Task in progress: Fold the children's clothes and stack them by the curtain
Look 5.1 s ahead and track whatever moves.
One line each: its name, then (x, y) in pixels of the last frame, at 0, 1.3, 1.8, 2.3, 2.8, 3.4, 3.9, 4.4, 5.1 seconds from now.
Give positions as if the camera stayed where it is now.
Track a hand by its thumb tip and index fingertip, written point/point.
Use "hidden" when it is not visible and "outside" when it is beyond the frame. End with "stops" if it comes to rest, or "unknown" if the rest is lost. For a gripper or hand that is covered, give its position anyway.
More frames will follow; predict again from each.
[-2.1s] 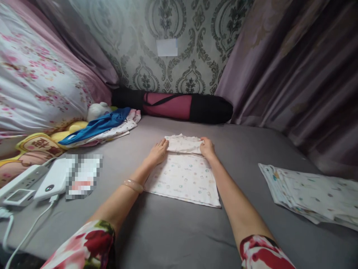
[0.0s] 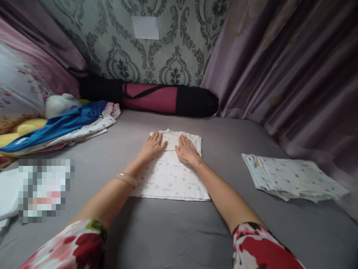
left hand: (166, 142)/(161, 134) (171, 143)/(171, 134) (172, 150)/(172, 139) (153, 170)/(155, 156) (170, 176)/(172, 164) (147, 183)/(150, 167) (130, 198)/(138, 186) (131, 199)/(137, 197) (136, 183)/(134, 182)
right hand: (176, 146)/(180, 138) (181, 144)/(180, 136) (178, 149)/(175, 141) (187, 171)/(189, 157) (179, 173)/(178, 160) (197, 192)/(191, 175) (213, 205)/(203, 195) (213, 203)/(203, 201) (210, 202)/(204, 200)

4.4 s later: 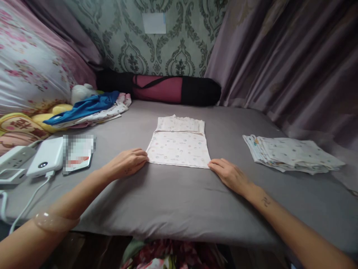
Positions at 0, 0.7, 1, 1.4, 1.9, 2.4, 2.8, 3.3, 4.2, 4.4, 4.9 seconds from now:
white patterned child's garment: (179, 143) (179, 141) (179, 140) (181, 138) (180, 144) (181, 138) stops
left hand: (146, 162)/(150, 164) (150, 149)/(148, 150) (150, 151)/(149, 147) (148, 151)/(151, 152) (148, 152)/(148, 153) (154, 126)/(157, 128) (159, 123)/(158, 123) (159, 124)/(157, 125) (179, 135)/(179, 126) (179, 135)/(177, 128) (176, 133)/(174, 129)
right hand: (216, 169)/(207, 169) (213, 168)/(208, 168) (212, 165)/(207, 164) (221, 158)/(213, 159) (220, 161)/(216, 164) (208, 130)/(206, 132) (206, 126)/(207, 128) (206, 127)/(207, 132) (182, 133)/(181, 124) (183, 135)/(181, 127) (180, 134)/(179, 128)

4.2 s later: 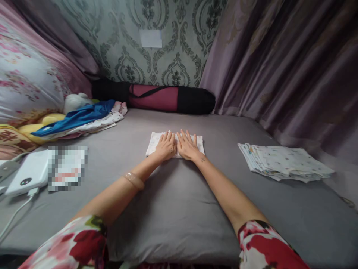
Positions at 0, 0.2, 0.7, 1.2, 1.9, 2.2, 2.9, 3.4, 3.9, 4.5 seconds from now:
left hand: (175, 145)/(175, 135) (175, 145)/(173, 137) (172, 143)/(170, 138) (165, 141)/(164, 137) (136, 129)/(143, 129) (138, 129)/(145, 130) (174, 142)/(177, 136) (173, 141)/(175, 134) (172, 143)/(172, 137) (169, 140)/(166, 133)
right hand: (178, 143)/(177, 133) (179, 145)/(177, 136) (176, 144)/(175, 137) (169, 143)/(171, 135) (155, 140)/(159, 133) (148, 142)/(152, 134) (178, 143)/(178, 135) (177, 142)/(177, 134) (175, 144)/(176, 136) (186, 141)/(191, 135)

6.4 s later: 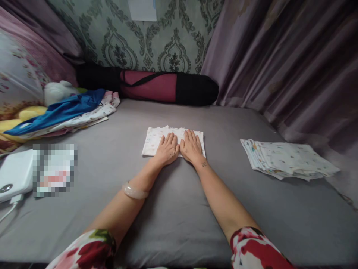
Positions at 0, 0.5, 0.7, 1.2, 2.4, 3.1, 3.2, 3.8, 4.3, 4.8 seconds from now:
white patterned child's garment: (173, 142) (173, 142) (173, 142) (173, 142) (173, 142) (173, 142) (173, 142) (175, 142) (175, 141) (184, 123)
left hand: (178, 145)/(175, 136) (171, 138)/(169, 131) (169, 139)/(164, 131) (164, 136)/(157, 130) (172, 137)/(173, 130) (162, 140)/(160, 131) (162, 140)/(161, 131) (158, 132)/(159, 130) (158, 129)/(159, 128) (153, 118)/(154, 116)
right hand: (183, 140)/(186, 131) (180, 140)/(182, 131) (184, 140)/(189, 132) (192, 138)/(200, 132) (175, 138)/(175, 130) (190, 141)/(195, 132) (189, 141)/(195, 133) (197, 135)/(195, 133) (199, 133)/(197, 131) (213, 125)/(209, 120)

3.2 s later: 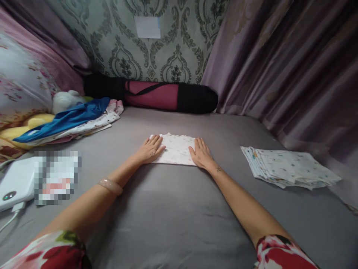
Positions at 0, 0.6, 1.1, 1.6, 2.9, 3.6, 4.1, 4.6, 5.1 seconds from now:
white patterned child's garment: (176, 149) (176, 150) (177, 149) (186, 131) (178, 160) stops
left hand: (164, 147)/(162, 138) (160, 140)/(161, 137) (161, 137)/(161, 135) (156, 127)/(157, 125) (178, 158)/(177, 147) (177, 154)/(177, 146) (170, 153)/(167, 144) (161, 152)/(161, 143) (155, 148)/(155, 141)
right hand: (190, 148)/(196, 140) (198, 142)/(196, 140) (199, 141)/(198, 138) (214, 133)/(210, 129) (180, 160)/(179, 148) (180, 156)/(179, 146) (186, 155)/(188, 146) (196, 155)/(199, 147) (166, 161)/(168, 149)

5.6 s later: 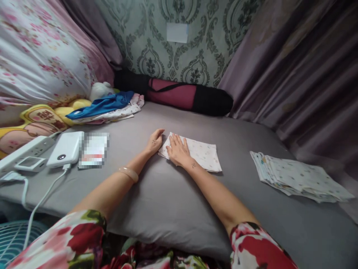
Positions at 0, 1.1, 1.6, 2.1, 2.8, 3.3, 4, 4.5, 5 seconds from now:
white patterned child's garment: (191, 152) (191, 152) (191, 152) (191, 152) (191, 152) (191, 153) (211, 152) (283, 162) (314, 171)
left hand: (161, 135)/(166, 131) (195, 156)/(195, 146) (194, 150)/(196, 144) (184, 145)/(182, 139) (167, 142)/(163, 143) (170, 144)/(165, 145) (197, 132)/(191, 134) (259, 140)/(256, 142) (294, 154)/(290, 155)
right hand: (168, 147)/(171, 137) (198, 155)/(198, 146) (197, 150)/(196, 142) (202, 151)/(204, 145) (220, 159)/(217, 162) (215, 159)/(215, 161) (234, 158)/(237, 162) (318, 168)/(317, 168) outside/(356, 174)

